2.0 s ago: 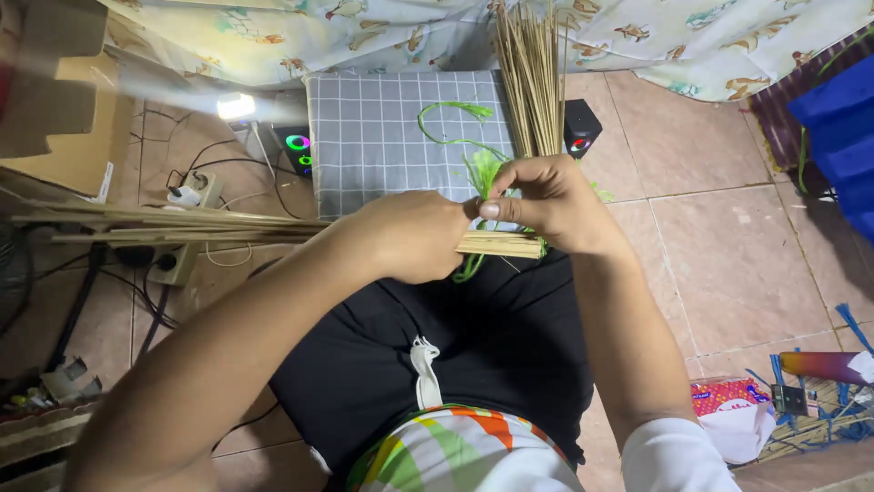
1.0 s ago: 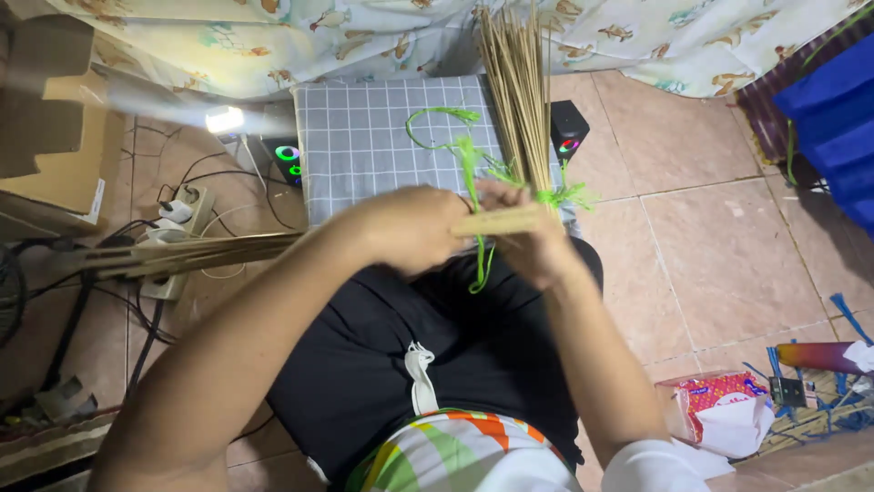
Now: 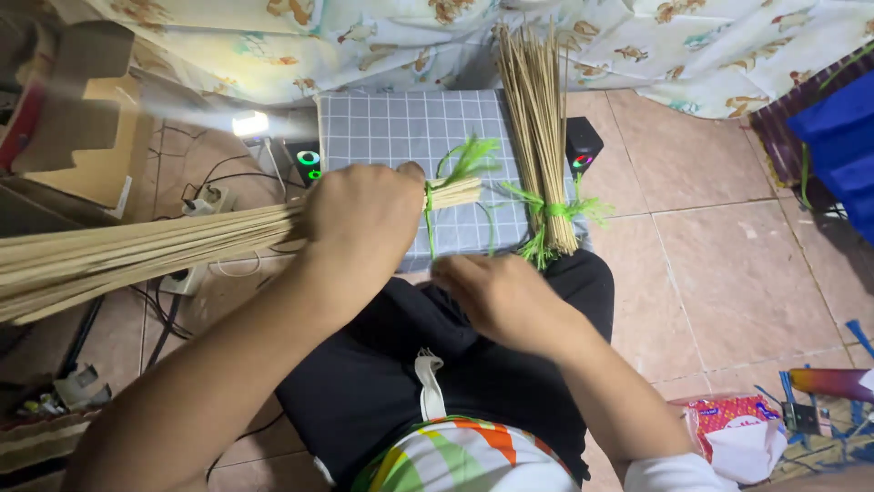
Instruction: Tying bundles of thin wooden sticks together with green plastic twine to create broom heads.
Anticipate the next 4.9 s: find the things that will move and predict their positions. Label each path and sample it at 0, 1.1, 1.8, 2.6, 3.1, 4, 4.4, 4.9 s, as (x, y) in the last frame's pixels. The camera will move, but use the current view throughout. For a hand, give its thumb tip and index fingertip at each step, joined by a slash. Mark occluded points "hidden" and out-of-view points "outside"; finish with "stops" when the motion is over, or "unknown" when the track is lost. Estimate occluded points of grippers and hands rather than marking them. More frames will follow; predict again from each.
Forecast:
bundle of thin wooden sticks: (246, 231) (285, 240) (270, 233) (306, 254) (313, 221) (317, 225) (288, 228) (324, 238)
green plastic twine: (432, 202) (482, 236) (462, 242) (508, 282) (506, 267) (501, 251) (468, 217) (505, 277)
left hand: (395, 187)/(397, 192) (444, 220)/(442, 229) (429, 226)/(425, 241) (473, 256)/(468, 270) (471, 234)/(468, 230) (478, 217)/(470, 213) (437, 203)/(445, 172) (495, 286)/(476, 267)
right hand: (453, 272)/(453, 278) (478, 280)/(476, 282) (493, 315)/(491, 320) (506, 241)/(502, 248) (531, 206)/(528, 209) (508, 227)/(504, 207) (494, 265)/(501, 265) (519, 247)/(520, 254)

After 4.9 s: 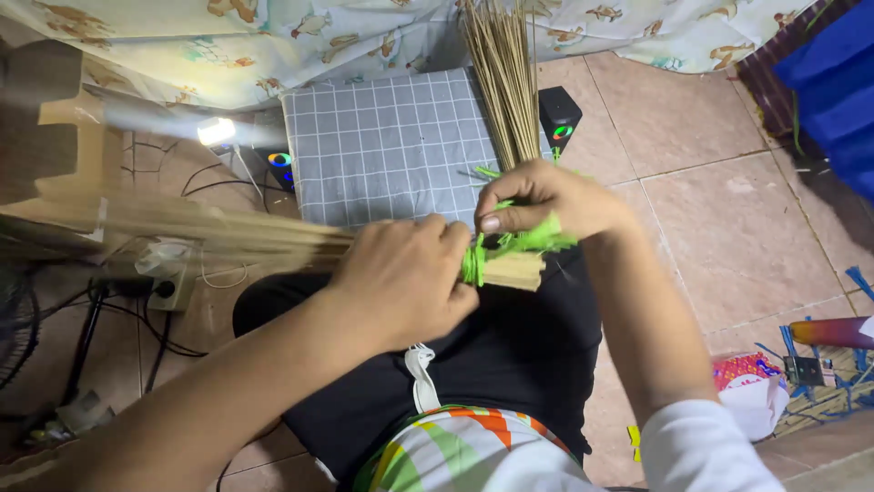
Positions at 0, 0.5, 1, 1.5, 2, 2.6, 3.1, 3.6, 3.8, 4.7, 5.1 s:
bundle of thin wooden sticks: (280, 241) (410, 328) (400, 282) (400, 267) (404, 270) (399, 269) stops
green plastic twine: (474, 261) (461, 220) (450, 190) (428, 166) (431, 166) (408, 159) (427, 182) (424, 186) (421, 186) (423, 176) (421, 168)
left hand: (464, 271)/(444, 254) (457, 223)/(455, 223) (448, 169)/(452, 192) (414, 148)/(414, 158) (425, 159)/(424, 158) (429, 165)/(430, 159) (407, 151)/(418, 136) (414, 168)/(411, 189) (416, 183)/(411, 195) (423, 187)/(425, 179) (424, 180)/(423, 173)
right hand: (485, 229)/(488, 237) (482, 227)/(475, 244) (477, 186)/(473, 208) (451, 167)/(439, 161) (439, 164)/(451, 156) (425, 168)/(419, 172) (429, 175)/(420, 171) (425, 183)/(414, 182) (425, 185)/(415, 185) (420, 169)/(416, 167) (425, 162)/(419, 163)

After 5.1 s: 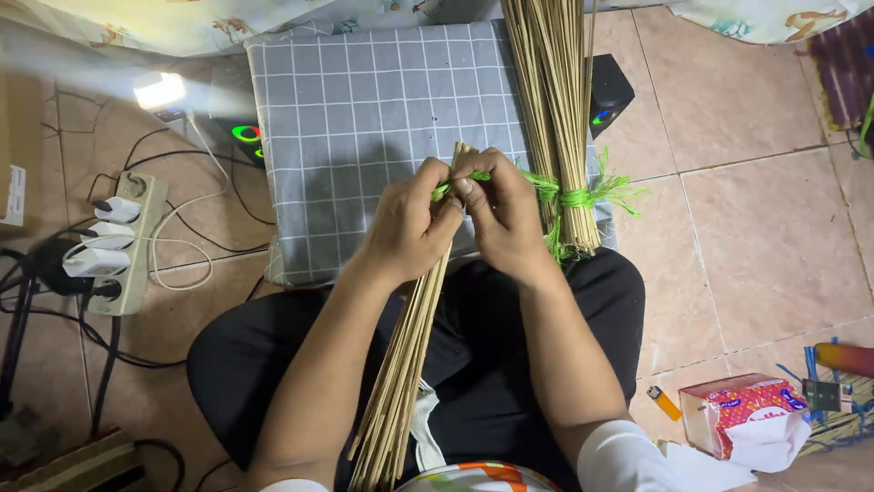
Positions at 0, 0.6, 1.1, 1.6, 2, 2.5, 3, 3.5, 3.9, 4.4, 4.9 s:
bundle of thin wooden sticks: (415, 321) (416, 322) (409, 323) (411, 323) (409, 323) (407, 324) (413, 328) (651, 124) (516, 115) (515, 97) (528, 111)
green plastic twine: (452, 186) (454, 190) (449, 185) (455, 199) (453, 192) (445, 199) (453, 199) (492, 250) (517, 282) (528, 253) (543, 213)
left hand: (455, 201)/(454, 192) (451, 192)/(460, 180) (444, 186)/(449, 175) (444, 192)/(454, 193) (451, 188)/(454, 194) (427, 174)/(421, 181) (419, 174)/(429, 177) (354, 143)/(361, 140) (394, 169)/(396, 161) (423, 185)/(413, 171) (401, 186)/(449, 161)
right hand: (459, 179)/(451, 179) (466, 169)/(461, 174) (461, 189)/(478, 128) (465, 201)/(470, 170) (455, 190)/(458, 188) (481, 193)/(476, 216) (442, 217)/(440, 213) (674, 267)/(698, 239) (537, 248)/(528, 218) (507, 200)/(508, 193) (414, 276)/(413, 169)

